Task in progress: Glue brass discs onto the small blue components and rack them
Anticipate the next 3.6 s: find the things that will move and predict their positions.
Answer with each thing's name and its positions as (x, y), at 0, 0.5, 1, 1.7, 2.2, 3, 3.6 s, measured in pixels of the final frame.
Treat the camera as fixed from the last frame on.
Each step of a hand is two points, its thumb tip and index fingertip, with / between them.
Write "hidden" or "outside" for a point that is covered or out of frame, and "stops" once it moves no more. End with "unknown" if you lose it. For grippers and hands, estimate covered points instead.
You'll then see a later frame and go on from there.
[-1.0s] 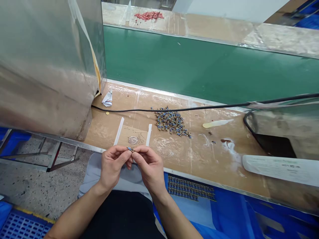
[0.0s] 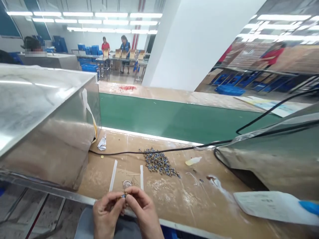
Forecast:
small blue component: (123, 196) (124, 198) (136, 192) (135, 187) (132, 188) stops
left hand: (124, 197)/(124, 197) (123, 201)/(120, 197) (117, 192)/(114, 189) (108, 193)/(109, 190) stops
right hand: (127, 197)/(125, 195) (129, 200)/(125, 195) (141, 191)/(138, 185) (138, 188)/(135, 186) (136, 188)/(132, 187) (134, 188)/(130, 186) (136, 187)/(134, 186)

